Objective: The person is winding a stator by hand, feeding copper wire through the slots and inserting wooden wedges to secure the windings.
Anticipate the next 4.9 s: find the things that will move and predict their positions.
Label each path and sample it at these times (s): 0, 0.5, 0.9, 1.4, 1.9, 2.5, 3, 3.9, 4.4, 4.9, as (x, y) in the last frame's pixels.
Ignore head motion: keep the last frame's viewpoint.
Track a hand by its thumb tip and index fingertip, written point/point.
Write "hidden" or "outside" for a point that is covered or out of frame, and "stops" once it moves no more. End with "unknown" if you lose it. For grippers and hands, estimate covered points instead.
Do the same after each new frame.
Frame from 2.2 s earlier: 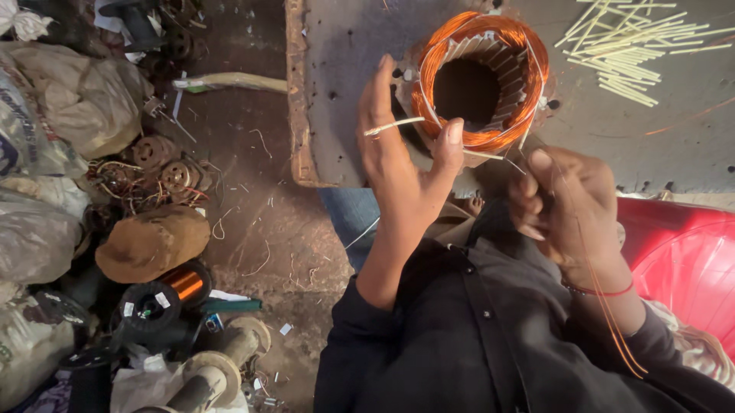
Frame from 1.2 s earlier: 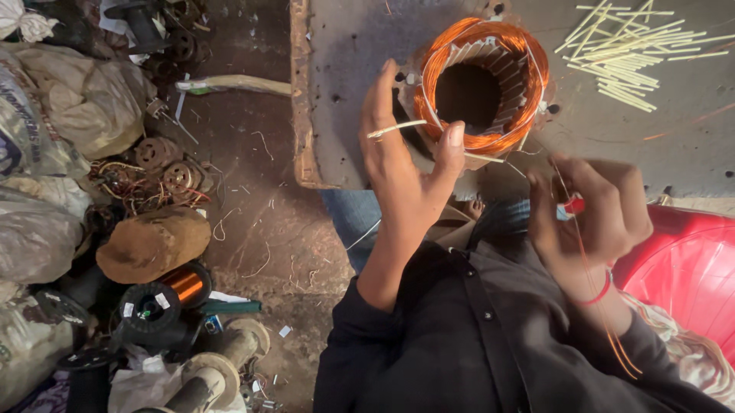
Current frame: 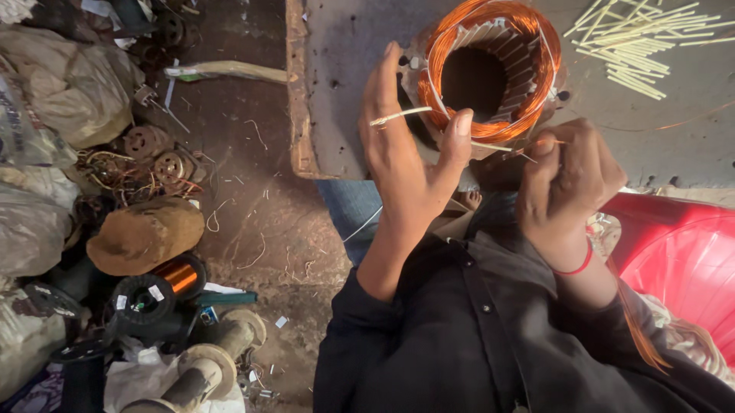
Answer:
left hand: (466, 116)/(389, 63) (468, 116)/(389, 64) (467, 113)/(389, 58) (467, 111)/(389, 58) (467, 111)/(391, 57) (464, 109)/(390, 55) (467, 111)/(394, 57) (466, 110)/(395, 57) (431, 164)/(401, 128) (517, 160)/(530, 141)
right hand: (545, 131)/(544, 144) (550, 156)/(562, 146) (541, 147)/(530, 170) (543, 139)/(554, 139) (566, 154)/(574, 154) (562, 143)/(557, 152) (556, 127)/(560, 136) (545, 141)/(546, 136) (548, 171)/(562, 169) (554, 166)/(571, 172)

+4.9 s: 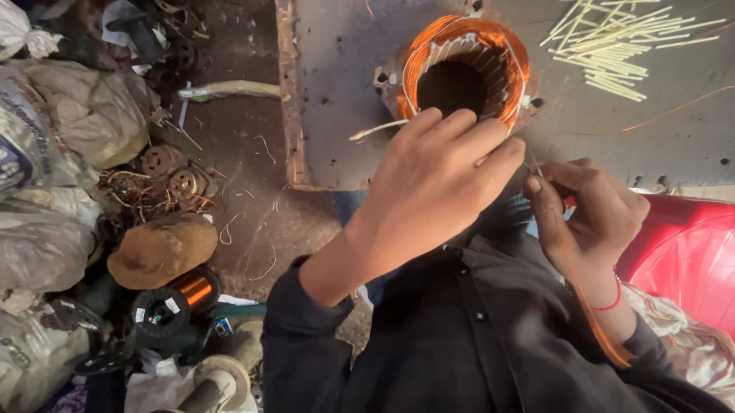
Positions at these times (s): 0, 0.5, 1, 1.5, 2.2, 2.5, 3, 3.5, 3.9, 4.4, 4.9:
copper-wound stator: (462, 78) (462, 78) (462, 78) (462, 78) (462, 78) (462, 78) (462, 78) (445, 85) (443, 75) stops
left hand: (493, 169)/(503, 151) (497, 158)/(512, 132) (495, 159)/(511, 137) (501, 159)/(506, 143) (423, 228)/(417, 210) (433, 226)/(435, 214) (423, 215)/(420, 195) (375, 184)/(350, 107) (375, 165)/(365, 147) (364, 134)/(365, 126) (458, 201)/(445, 179)
right hand: (536, 173)/(552, 178) (541, 151)/(537, 148) (523, 171)/(538, 181) (514, 175)/(519, 169) (682, 165)/(676, 168) (515, 157)/(525, 164) (552, 137)/(562, 104) (446, 232)/(446, 218) (595, 160)/(589, 153) (630, 121)/(634, 124) (629, 122)/(630, 120)

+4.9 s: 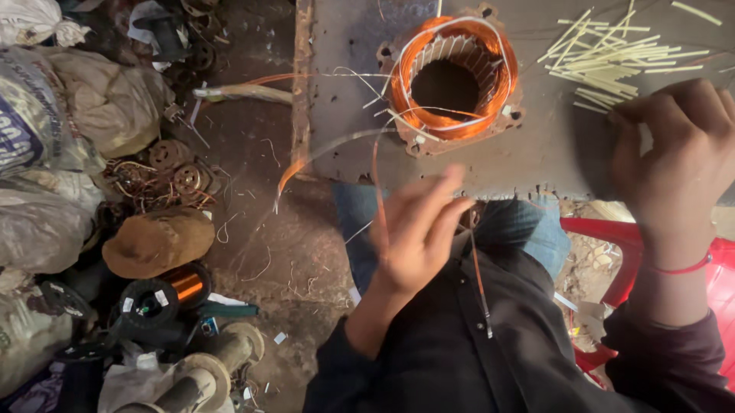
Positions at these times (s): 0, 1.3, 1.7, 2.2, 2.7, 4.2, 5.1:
pale yellow insulating sleeve: hidden (568, 147) (575, 145) (661, 167) (626, 204) (603, 218) (606, 221)
left hand: (465, 193)/(454, 170) (527, 237)/(535, 236) (526, 237)/(531, 232) (588, 261)/(579, 256) (550, 226)/(544, 222) (541, 238)/(521, 224) (540, 242)/(525, 227)
right hand: (635, 133)/(636, 130) (585, 129)/(597, 126) (635, 101)/(632, 98) (654, 186)/(658, 183) (597, 228)/(600, 221) (601, 229)/(589, 234) (606, 233)/(593, 237)

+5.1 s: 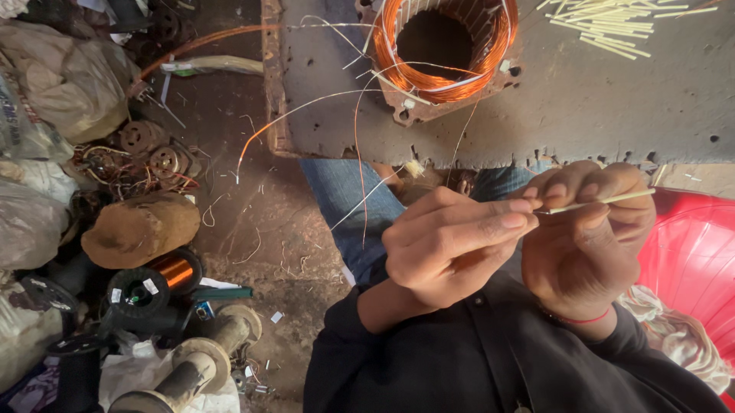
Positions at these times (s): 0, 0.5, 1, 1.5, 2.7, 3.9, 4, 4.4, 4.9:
pale yellow insulating sleeve: (599, 201) (599, 206) (591, 212) (604, 224) (482, 116) outside stops
left hand: (530, 226)/(515, 212) (534, 224)/(519, 213) (535, 237)/(524, 214) (518, 223)/(530, 211) (497, 144)/(497, 139) (455, 173)/(453, 161) (467, 177)/(474, 158) (480, 158)/(507, 131) (494, 152)/(516, 125)
right hand: (598, 213)/(584, 217) (595, 214)/(582, 213) (580, 223)/(569, 213) (602, 232)/(591, 222) (600, 244)/(586, 217) (461, 276)/(456, 254) (517, 177)/(531, 168) (484, 212)/(485, 216) (524, 187)/(538, 186)

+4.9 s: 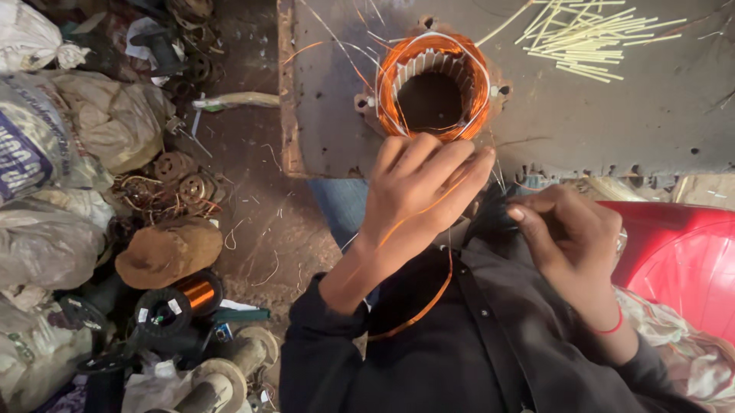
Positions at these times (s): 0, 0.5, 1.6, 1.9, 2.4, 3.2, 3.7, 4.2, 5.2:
left hand: (475, 174)/(490, 149) (477, 168)/(488, 151) (476, 170)/(486, 149) (474, 165)/(480, 146) (469, 163)/(477, 138) (468, 155)/(476, 137) (471, 163)/(481, 140) (467, 169)/(482, 151) (472, 161)/(481, 150)
right hand: (510, 206)/(522, 204) (558, 204)/(561, 201) (508, 174)/(508, 169) (505, 168)/(507, 162) (503, 166)/(498, 156) (547, 187)/(542, 175) (506, 166)/(512, 154) (512, 158)/(512, 157) (616, 168)/(623, 169)

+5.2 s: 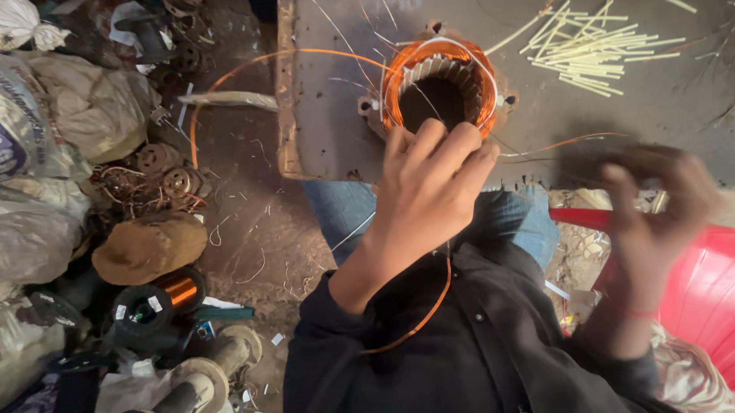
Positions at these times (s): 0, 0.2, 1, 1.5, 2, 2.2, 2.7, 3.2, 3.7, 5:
left hand: (482, 164)/(492, 152) (476, 164)/(486, 155) (487, 173)/(495, 153) (490, 179)/(497, 162) (485, 169)/(492, 153) (483, 167)/(490, 151) (484, 173)/(491, 155) (487, 171)/(496, 153) (489, 171)/(497, 157) (418, 168)/(417, 155)
right hand: (618, 176)/(625, 177) (584, 163)/(589, 168) (506, 182)/(518, 176) (528, 173)/(527, 166) (575, 187)/(569, 183) (627, 186)/(642, 173) (512, 172)/(516, 171) (509, 178)/(519, 173) (522, 172)/(521, 163) (493, 150)/(492, 161)

